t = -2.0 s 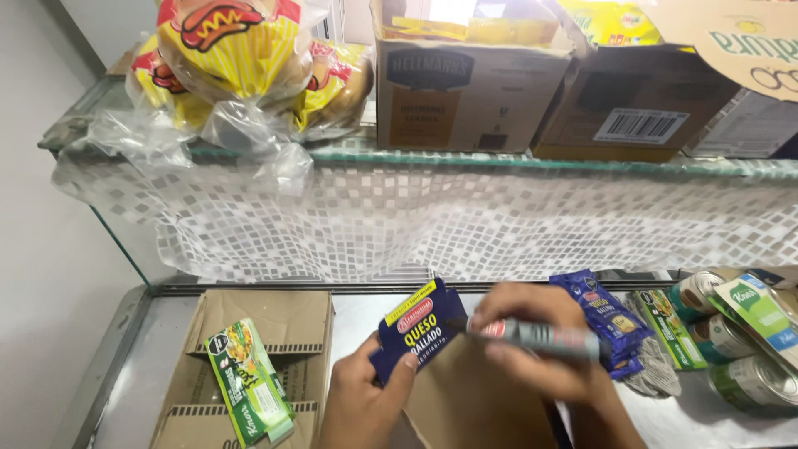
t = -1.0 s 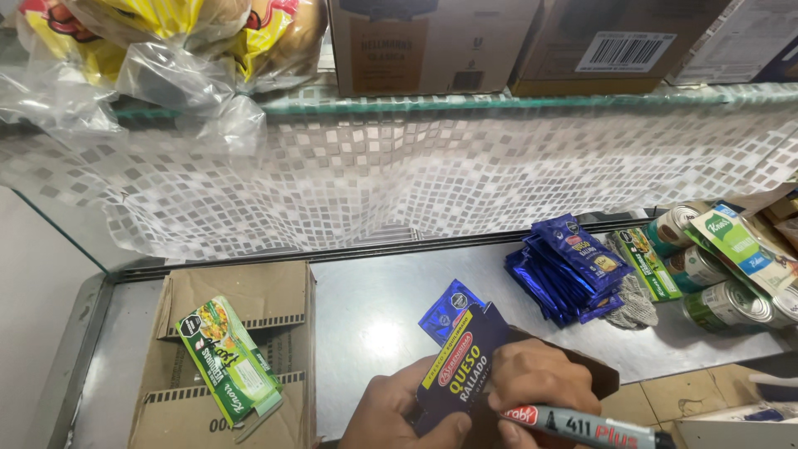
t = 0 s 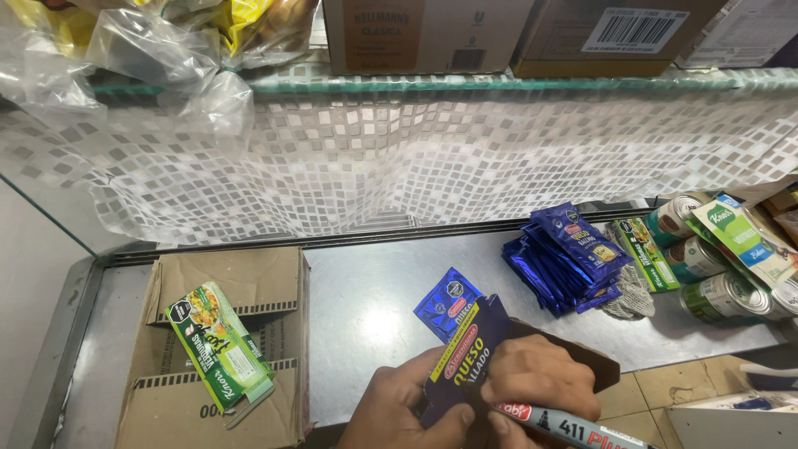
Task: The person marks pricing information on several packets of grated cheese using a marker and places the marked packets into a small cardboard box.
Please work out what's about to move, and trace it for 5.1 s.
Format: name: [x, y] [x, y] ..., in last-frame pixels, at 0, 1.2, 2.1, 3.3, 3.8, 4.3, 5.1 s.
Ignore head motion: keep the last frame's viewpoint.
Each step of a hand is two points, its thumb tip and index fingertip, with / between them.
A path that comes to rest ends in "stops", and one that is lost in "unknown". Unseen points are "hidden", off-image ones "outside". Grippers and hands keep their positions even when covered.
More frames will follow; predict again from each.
blue Queso Rallado cardboard display box: [511, 380] [510, 380] [509, 383] [400, 313] [398, 322] [410, 287] [390, 284]
411 Plus marker: [567, 428] [580, 415] [587, 407] [505, 332] [503, 328] [478, 277] [474, 304]
left hand: [467, 412]/[488, 356] [469, 415]/[481, 354] [467, 419]/[483, 362] [357, 281]/[350, 266] [343, 272]/[339, 261] [389, 318]/[352, 273] [384, 377]/[394, 356]
right hand: [495, 415]/[489, 403] [502, 407]/[493, 387] [511, 399]/[505, 380] [465, 340]/[479, 314] [466, 334]/[477, 308] [444, 285]/[460, 270] [431, 317]/[462, 285]

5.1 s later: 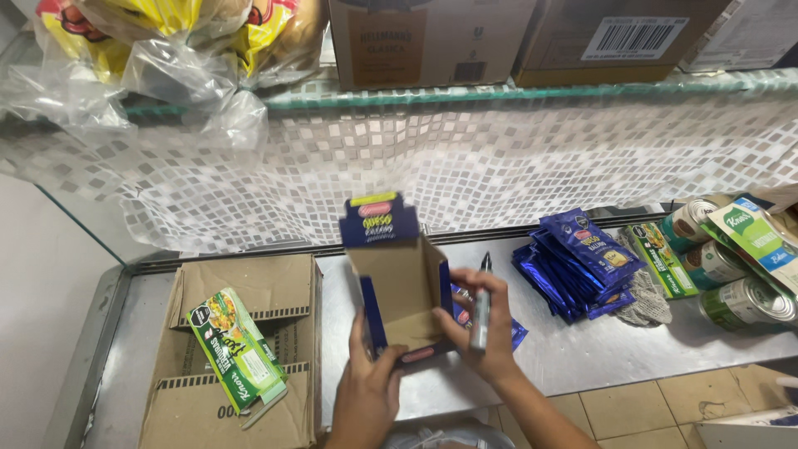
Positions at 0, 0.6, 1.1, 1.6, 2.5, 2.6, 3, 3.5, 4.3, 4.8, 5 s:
blue Queso Rallado cardboard display box: [399, 287] [382, 307] [382, 307] [382, 307] [382, 307] [382, 307] [382, 307] [410, 302] [504, 319] [521, 317] [522, 323]
411 Plus marker: [481, 306] [516, 337] [707, 377] outside [662, 296] [664, 292] [672, 302] stops
black marker cap: hidden hidden [566, 385] [671, 399] [680, 318] [684, 317] [689, 323] stops
blue grated cheese packet: [491, 322] [491, 322] [491, 322] [491, 322] [494, 325] [500, 331] [494, 309] [480, 256] [575, 303] stops
left hand: [395, 378]/[404, 357] [388, 437]/[366, 413] [582, 405]/[558, 364] [699, 414]/[671, 409] [505, 326]/[471, 286] [500, 325]/[471, 296] [576, 358]/[574, 344] [390, 274]/[389, 262] [491, 253]/[494, 255] [504, 260]/[506, 259] [494, 274]/[499, 266]
right hand: [439, 319]/[468, 287] [488, 346]/[491, 317] [696, 361]/[669, 380] [774, 448]/[740, 432] [676, 320]/[687, 292] [679, 321]/[691, 292] [561, 369]/[545, 330] [472, 261]/[489, 252] [557, 258]/[567, 250] [609, 265]/[619, 238] [626, 249]/[621, 233]

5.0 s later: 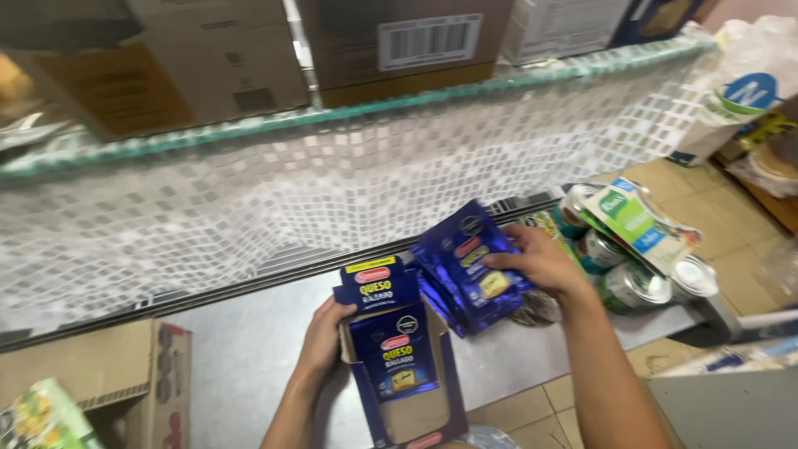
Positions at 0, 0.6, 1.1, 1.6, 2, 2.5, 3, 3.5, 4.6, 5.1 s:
blue Queso Rallado cardboard display box: [399, 359] [403, 369] [388, 358] [385, 337] [387, 336] [393, 350] [387, 338] [387, 337] [385, 350] [387, 344]
blue grated cheese packet: [474, 259] [387, 324] [390, 350] [390, 350] [390, 350] [390, 350] hidden hidden hidden hidden
blue grated cheese packet: hidden [458, 272] [458, 272] [459, 275] [461, 271] [383, 284] [390, 345] [390, 345] hidden hidden
blue grated cheese packet: hidden hidden hidden hidden hidden [479, 270] [455, 270] [466, 218] [391, 352] [391, 352]
left hand: [356, 314]/[366, 301] [359, 316]/[367, 307] [343, 303]/[350, 292] [351, 282]/[355, 272] [351, 284]/[357, 271] [352, 289]/[360, 273] [346, 287]/[356, 277] stops
right hand: [488, 266]/[488, 247] [399, 341]/[396, 302] [450, 288]/[478, 255] [457, 291]/[477, 248] [470, 267]/[474, 245] [400, 291]/[403, 247] [447, 295]/[478, 258] [471, 240]/[483, 220] [452, 295]/[479, 260] [455, 293]/[476, 271]

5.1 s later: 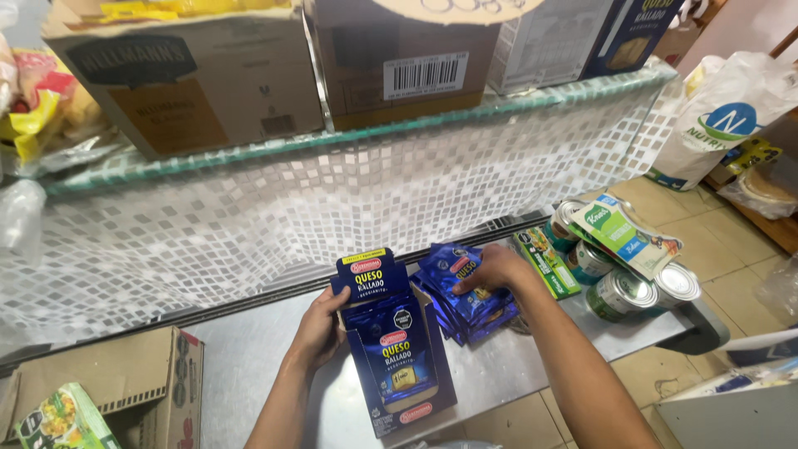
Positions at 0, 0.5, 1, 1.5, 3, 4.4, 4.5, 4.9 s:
blue grated cheese packet: [461, 277] [432, 209] [398, 339] [397, 349] hidden hidden hidden hidden
blue grated cheese packet: hidden [468, 283] [462, 279] [457, 276] [409, 341] [409, 341] [409, 341] hidden
blue grated cheese packet with yellow stripe: hidden hidden hidden hidden hidden [409, 266] [397, 277] [408, 358]
right hand: [456, 298]/[475, 278] [444, 246]/[441, 219] [412, 297]/[410, 287] [450, 310]/[481, 267] [431, 276]/[437, 265] [410, 300]/[402, 254] [401, 304]/[393, 271] [412, 286]/[414, 283]

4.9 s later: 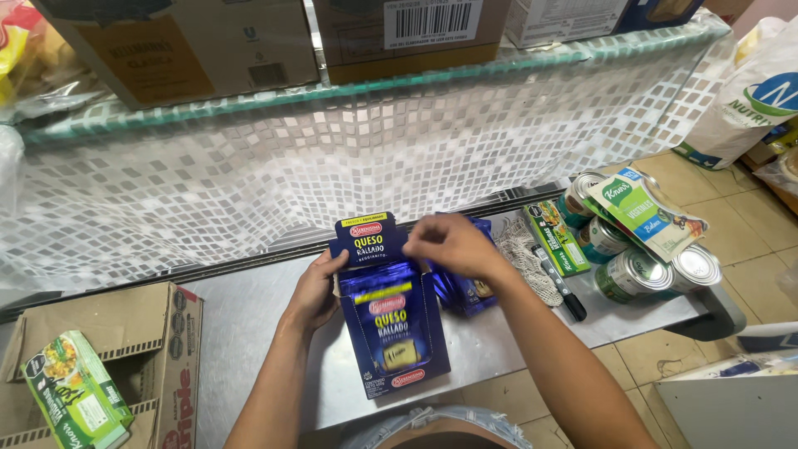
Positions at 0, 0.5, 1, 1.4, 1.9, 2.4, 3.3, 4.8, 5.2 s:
blue grated cheese packet with yellow stripe: [466, 266] [474, 265] [465, 214] [387, 277] [390, 320] [394, 320] [392, 318] [392, 318] hidden
blue grated cheese packet with yellow stripe: hidden hidden [467, 265] [467, 265] [467, 265] [467, 265] [467, 265] [388, 262] [399, 330]
left hand: [352, 259]/[362, 249] [351, 258]/[360, 250] [352, 256]/[360, 248] [356, 260]/[364, 252] [350, 258]/[362, 248] [343, 260]/[354, 253] [337, 257]/[363, 252] [349, 274]/[359, 261] [347, 276]/[357, 259]
right hand: [409, 256]/[411, 253] [469, 293]/[495, 252] [481, 230]/[481, 207] [413, 281]/[403, 267] [397, 367]/[398, 339] [416, 385]/[410, 384] [421, 370]/[413, 360] [405, 271]/[396, 239] [444, 256]/[458, 242]

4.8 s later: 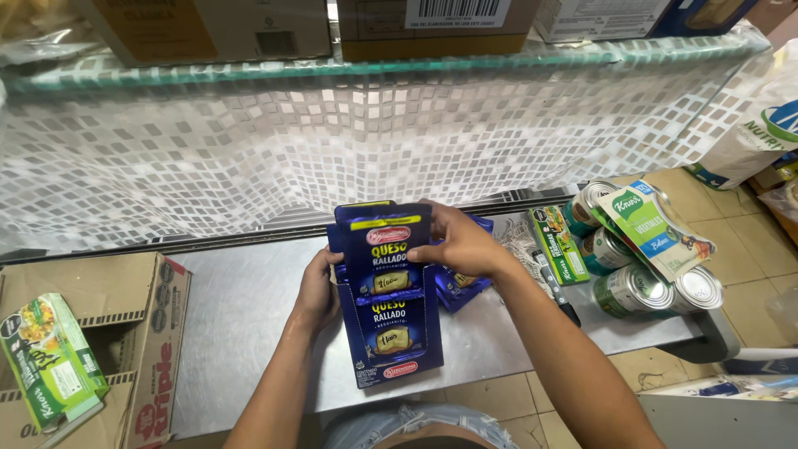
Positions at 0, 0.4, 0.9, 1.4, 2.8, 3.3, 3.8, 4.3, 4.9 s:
blue grated cheese packet with yellow stripe: [387, 252] [391, 322] [391, 322] [391, 322] hidden hidden hidden hidden hidden
blue grated cheese packet: hidden [450, 258] [454, 259] [483, 170] [389, 319] [389, 319] [389, 319] hidden hidden
blue grated cheese packet: hidden hidden hidden [460, 250] [457, 252] [462, 243] [392, 246] [388, 322] [389, 324]
right hand: [404, 264]/[398, 230] [445, 252]/[461, 238] [457, 290]/[471, 267] [467, 210]/[482, 169] [460, 270]/[483, 233] [479, 234]/[476, 216] [405, 222]/[391, 211] [384, 306]/[369, 288] [454, 285]/[438, 229]

